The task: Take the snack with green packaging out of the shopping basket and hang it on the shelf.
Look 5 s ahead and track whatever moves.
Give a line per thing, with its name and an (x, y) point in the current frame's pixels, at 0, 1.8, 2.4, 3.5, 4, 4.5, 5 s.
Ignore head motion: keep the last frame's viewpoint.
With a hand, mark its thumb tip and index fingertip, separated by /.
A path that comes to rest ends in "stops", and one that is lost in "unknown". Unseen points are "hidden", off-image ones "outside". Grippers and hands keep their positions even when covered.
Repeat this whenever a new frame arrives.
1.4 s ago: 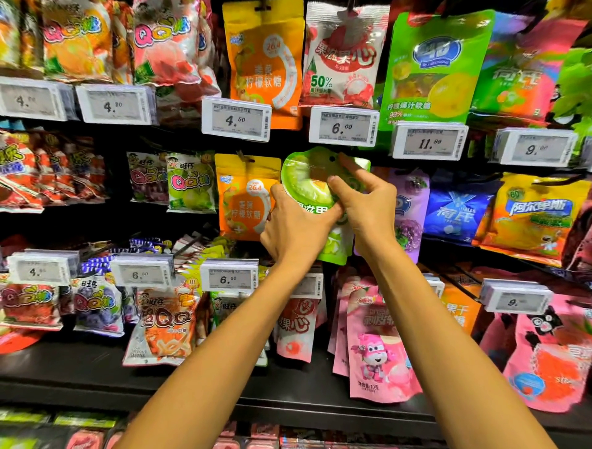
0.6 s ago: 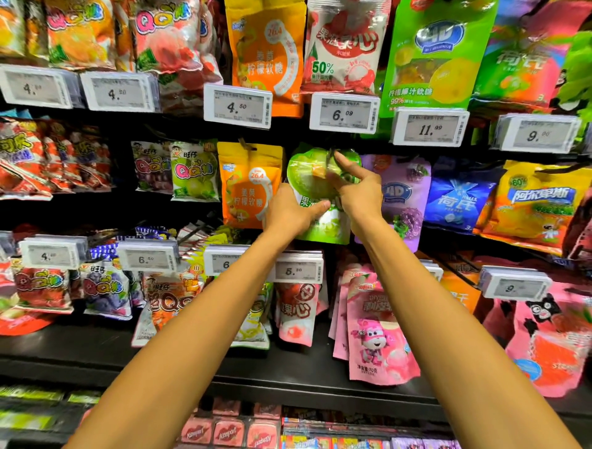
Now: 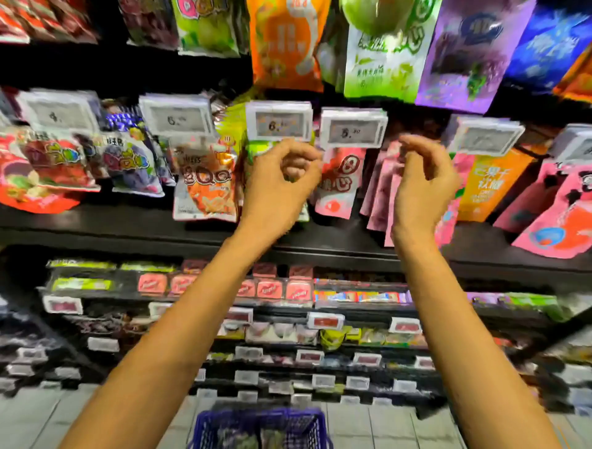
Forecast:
green plum candy pouch: hidden outside (307, 394) (410, 74) (401, 26) (397, 29) (397, 33)
green plum candy pouch: hidden outside (262, 383) (323, 83) (319, 53) (314, 46) (317, 36)
left hand: (315, 167)/(320, 160) outside (263, 381)/(260, 374) (371, 89)/(350, 80) (352, 55)/(328, 51) (346, 50)/(323, 53) (347, 45)/(327, 41)
right hand: (409, 161)/(401, 140) outside (318, 371)/(316, 370) (402, 10)/outside outside outside outside

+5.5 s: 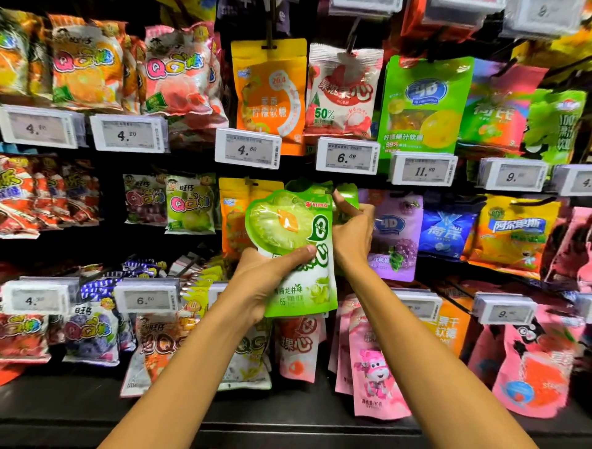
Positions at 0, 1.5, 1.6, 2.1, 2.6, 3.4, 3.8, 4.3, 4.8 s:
green plum candy pouch: (344, 218) hidden hidden (299, 231) stops
green plum candy pouch: (294, 250) (326, 230) (326, 229) (325, 233) (321, 231) (333, 231) stops
left hand: (317, 253)/(304, 244) (304, 199)/(315, 205) (304, 199)/(316, 203) (304, 204)/(313, 212) (310, 206)/(313, 216) (251, 371)/(253, 375) outside outside outside
right hand: (323, 214)/(330, 196) (332, 202)/(341, 182) (334, 203)/(340, 181) (334, 212)/(336, 186) (327, 210)/(334, 189) (336, 355)/(330, 339) outside outside outside

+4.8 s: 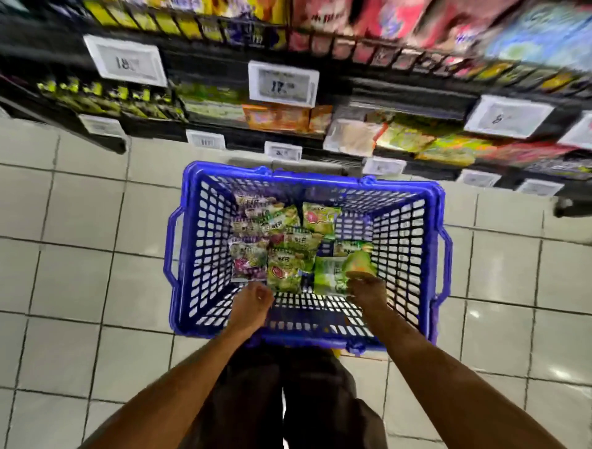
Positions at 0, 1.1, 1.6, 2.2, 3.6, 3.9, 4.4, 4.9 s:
green QQ gummy bag: (301, 248) (474, 154) hidden hidden hidden hidden hidden hidden
green QQ gummy bag: (284, 270) (282, 204) hidden hidden hidden hidden hidden hidden
left hand: (268, 293)/(270, 301) (244, 186)/(257, 167) unknown
right hand: (351, 286)/(347, 279) (473, 164)/(418, 170) unknown

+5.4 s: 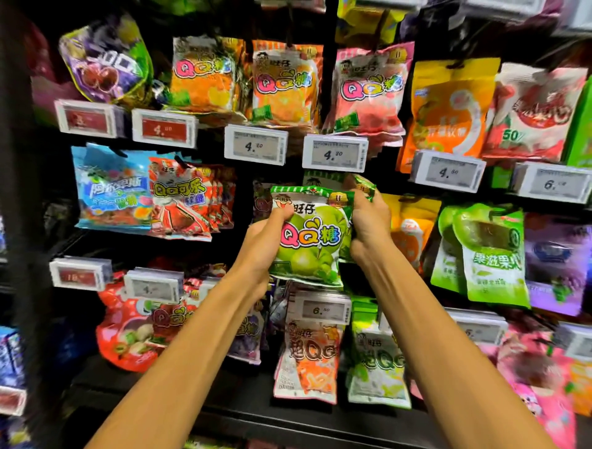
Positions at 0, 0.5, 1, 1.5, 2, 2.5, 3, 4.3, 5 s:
green QQ gummy bag: (337, 213) (326, 217) (324, 216) hidden hidden hidden hidden hidden hidden
green QQ gummy bag: (309, 235) (301, 238) (311, 244) (322, 227) (325, 216) (323, 219) (326, 218) hidden hidden
left hand: (294, 205)/(312, 223) (286, 212)/(302, 229) (296, 220)/(306, 235) (305, 201)/(316, 207) (314, 192)/(316, 194) (319, 192)/(311, 200) (313, 226)/(309, 211) outside outside
right hand: (341, 187)/(343, 185) (327, 181)/(331, 184) (354, 196)/(356, 200) (328, 186)/(328, 202) (331, 192)/(333, 187) (336, 188)/(341, 202) (331, 226)/(338, 209) outside outside

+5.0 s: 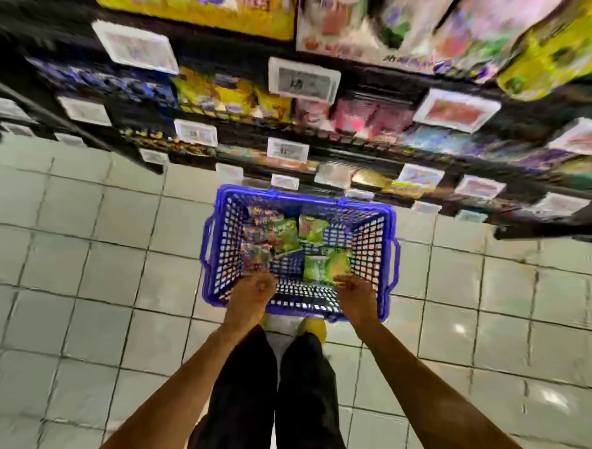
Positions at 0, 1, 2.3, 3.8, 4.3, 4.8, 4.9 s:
left hand: (269, 282)/(272, 292) (292, 243)/(284, 250) unknown
right hand: (338, 286)/(333, 285) (317, 239)/(320, 240) unknown

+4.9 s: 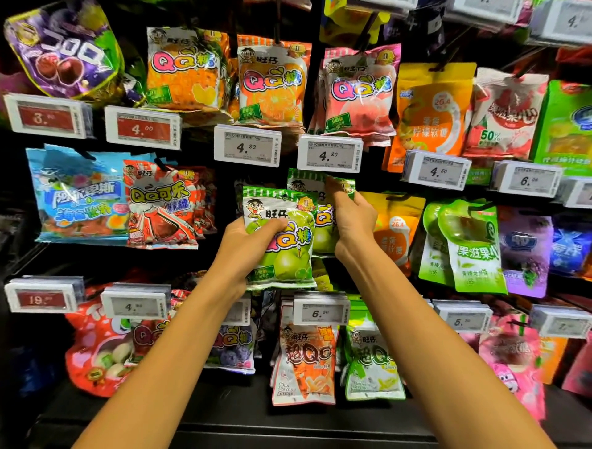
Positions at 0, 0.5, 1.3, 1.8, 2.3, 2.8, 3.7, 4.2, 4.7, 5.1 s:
green QQ gummy bag: (279, 237) (297, 237) (302, 229) (292, 244) (295, 242) (320, 222) (318, 223) (313, 220) (317, 223) hidden
left hand: (286, 216)/(277, 215) (302, 219)/(297, 214) (305, 211)/(302, 216) (295, 226)/(290, 235) (299, 222)/(294, 224) (325, 204)/(323, 207) (306, 192)/(307, 204) (307, 196)/(290, 208) (321, 279)/(313, 287) outside
right hand: (325, 190)/(327, 193) (324, 187)/(326, 190) (319, 183)/(324, 179) (323, 180)/(325, 179) (322, 188)/(335, 187) (329, 184)/(332, 179) (322, 186)/(328, 180) (319, 189)/(331, 195) (379, 277)/(384, 271) outside

